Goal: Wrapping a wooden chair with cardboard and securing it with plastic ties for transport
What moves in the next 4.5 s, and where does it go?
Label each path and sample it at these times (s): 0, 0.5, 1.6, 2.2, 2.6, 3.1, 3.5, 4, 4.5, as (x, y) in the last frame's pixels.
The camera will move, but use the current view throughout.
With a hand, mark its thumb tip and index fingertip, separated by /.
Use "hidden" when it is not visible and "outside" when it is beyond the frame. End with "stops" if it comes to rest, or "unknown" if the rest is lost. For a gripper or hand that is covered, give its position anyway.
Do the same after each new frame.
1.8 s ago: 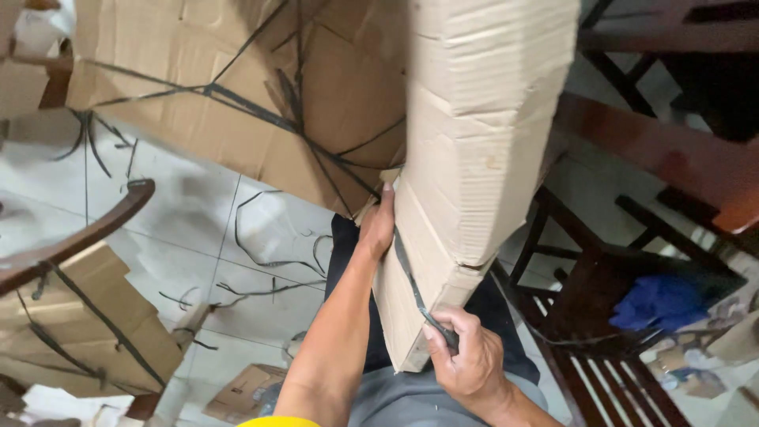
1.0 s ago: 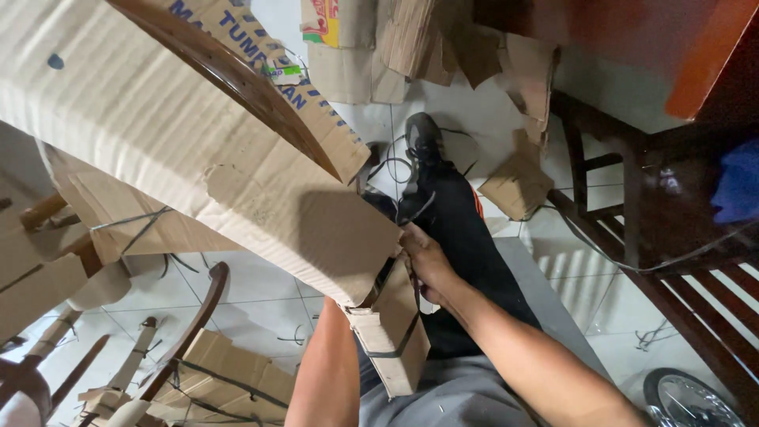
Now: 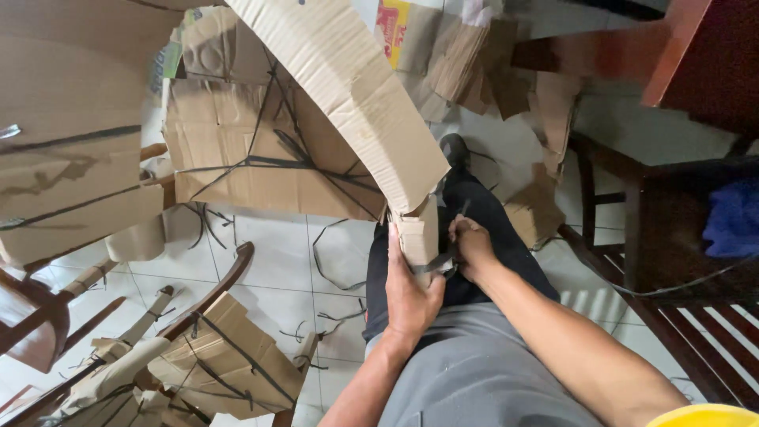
black plastic tie: (434, 264) (431, 273) (420, 281) (429, 271) (428, 271) (416, 260) (407, 269) (407, 277) (399, 275)
left hand: (441, 272)/(389, 220) (432, 263)/(395, 236) (425, 273)/(426, 260) (424, 273)/(419, 279) (420, 274)/(414, 285) (419, 266)/(415, 270) (404, 257)/(394, 244) (394, 268)/(382, 251) (407, 290)/(397, 287)
right hand: (458, 218)/(448, 227) (441, 242)/(438, 260) (409, 301)/(414, 298) (444, 272)/(444, 271) (454, 276)/(456, 277) (427, 275)/(415, 250) (412, 282)/(407, 274) (410, 279)/(410, 273) (410, 287)/(410, 276)

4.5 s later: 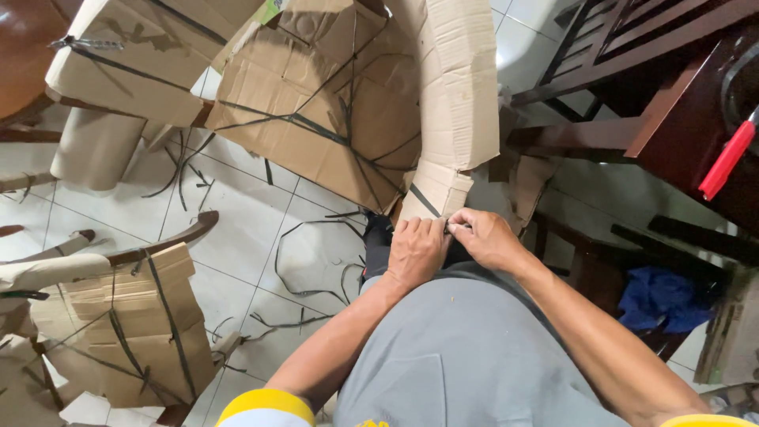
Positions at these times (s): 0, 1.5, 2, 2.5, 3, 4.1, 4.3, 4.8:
black plastic tie: (444, 222) (448, 251) (449, 237) (450, 224) (448, 225) (449, 224) (461, 212) (455, 209)
left hand: (448, 234)/(439, 231) (414, 190)/(413, 197) (435, 219)/(428, 216) (452, 237)/(446, 242) (429, 223)/(423, 231) (432, 191)/(438, 213) (464, 222)/(467, 217) (464, 221)/(460, 216)
right hand: (451, 232)/(448, 228) (450, 228)/(454, 234) (455, 226)/(457, 233) (454, 226)/(457, 233) (480, 224)/(482, 233) (503, 214)/(501, 240) (495, 217)/(496, 240) (472, 211)/(464, 204)

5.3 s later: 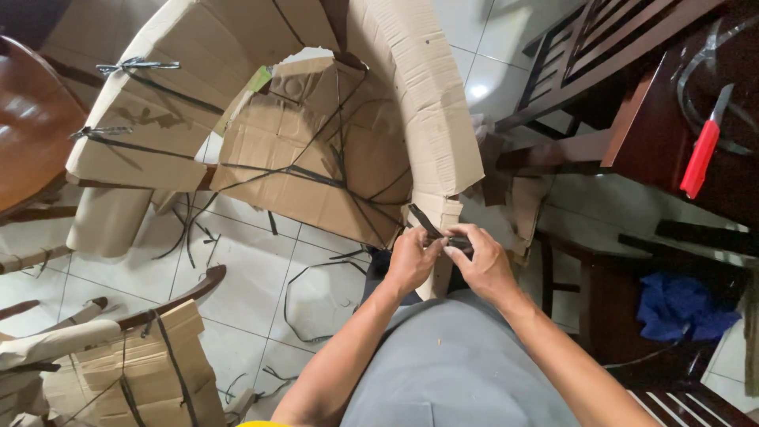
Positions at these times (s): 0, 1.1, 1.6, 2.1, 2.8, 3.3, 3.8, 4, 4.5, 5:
folded brown cardboard sheet: (427, 83) (427, 83) (427, 83) (427, 83) (416, 83) (428, 99) (420, 89) (419, 86) (423, 66) (442, 59)
left hand: (447, 241)/(445, 240) (439, 250)/(434, 243) (442, 256)/(434, 258) (414, 208)/(404, 191) (461, 163)/(429, 126) (412, 124)/(411, 139) (396, 94)/(411, 135) (395, 94)/(410, 134) (429, 111)/(424, 127) (463, 149)/(435, 141)
right hand: (445, 252)/(448, 234) (443, 250)/(444, 250) (447, 247)/(450, 246) (485, 201)/(497, 177) (428, 97)/(439, 37) (427, 91)/(433, 33) (428, 90)/(435, 31) (427, 94)/(436, 35) (426, 91)/(437, 31) (479, 85)/(489, 43)

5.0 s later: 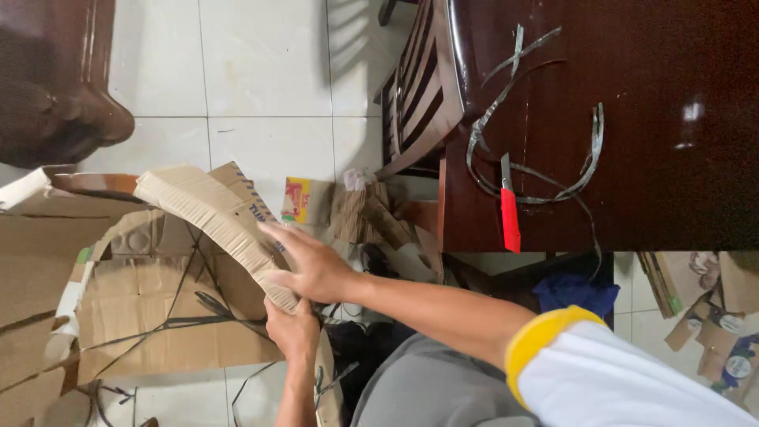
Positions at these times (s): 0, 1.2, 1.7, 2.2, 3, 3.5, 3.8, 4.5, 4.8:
black plastic tie: (489, 113) (720, 103) (275, 289) (290, 276) (322, 300) (312, 298) (303, 282) (250, 277) (263, 278)
folded brown cardboard sheet: (237, 237) (239, 240) (239, 252) (256, 229) (286, 248) (261, 247) (238, 219) (215, 239) (204, 243)
left hand: (302, 296)/(277, 289) (301, 304)/(282, 295) (301, 295)/(288, 291) (275, 274)/(278, 266) (278, 233)/(292, 234) (269, 228)/(276, 225) (241, 246)/(243, 234) (266, 266)/(245, 252) (264, 276)/(253, 262)
right hand: (267, 275)/(267, 223) (717, 111)/(714, 84) (275, 295)/(272, 288) (279, 293)/(288, 283) (322, 247)/(322, 247) (318, 245)/(313, 251) (317, 236)/(310, 243) (316, 242)/(323, 250) (315, 234)/(324, 243)

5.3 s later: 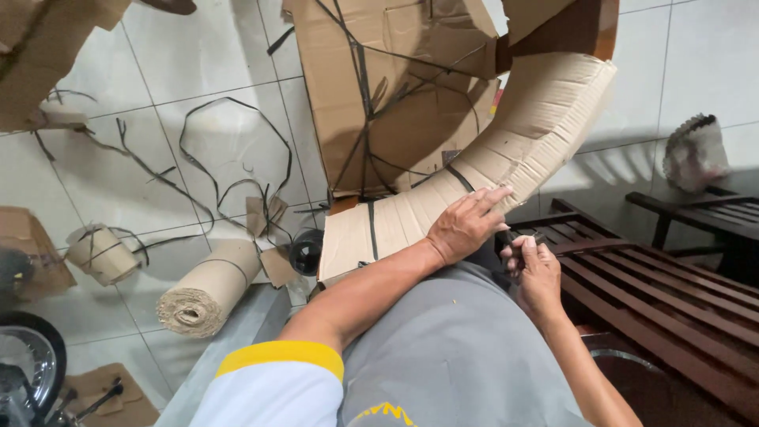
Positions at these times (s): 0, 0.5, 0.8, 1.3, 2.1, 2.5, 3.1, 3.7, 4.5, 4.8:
black plastic tie: (467, 186) (510, 222) (515, 215) (518, 199) (510, 181) (510, 187) (512, 202) (507, 196) (533, 231) (536, 225)
left hand: (513, 226)/(500, 219) (511, 205)/(504, 201) (512, 223)/(511, 220) (516, 209)/(504, 215) (509, 178)/(492, 191) (514, 166)/(504, 163) (512, 217)/(498, 218) (489, 156)/(487, 184) (548, 219)/(528, 229) (547, 222)/(526, 223)
right hand: (529, 237)/(515, 243) (524, 239)/(512, 239) (521, 218)/(519, 218) (525, 213)/(534, 194) (512, 205)/(513, 194) (514, 205)/(510, 196) (517, 206)/(509, 209) (544, 217)/(529, 240) (546, 197)/(539, 222) (554, 216)/(544, 237)

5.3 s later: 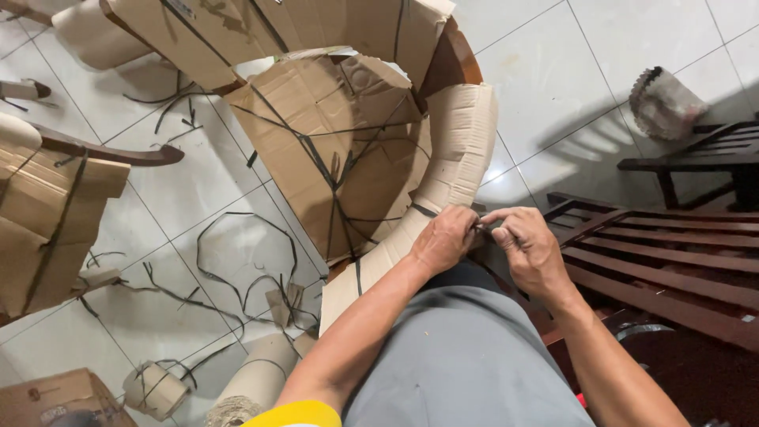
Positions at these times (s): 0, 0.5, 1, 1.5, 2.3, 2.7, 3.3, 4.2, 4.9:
black plastic tie: (482, 225) (478, 213) (471, 210) (461, 204) (467, 217) (463, 228) stops
left hand: (476, 233)/(472, 226) (478, 234)/(476, 234) (477, 222)/(474, 203) (462, 210)/(463, 199) (463, 231)/(468, 213) (456, 225)/(456, 211) (449, 231)/(449, 236) (453, 227)/(453, 228) (452, 176)/(447, 167)
right hand: (491, 227)/(502, 250) (485, 216)/(480, 221) (472, 234)/(479, 213) (467, 221)/(468, 217) (466, 226)/(462, 218) (463, 231)/(463, 228) (463, 233)/(469, 230) (450, 225)/(453, 230) (486, 160)/(525, 135)

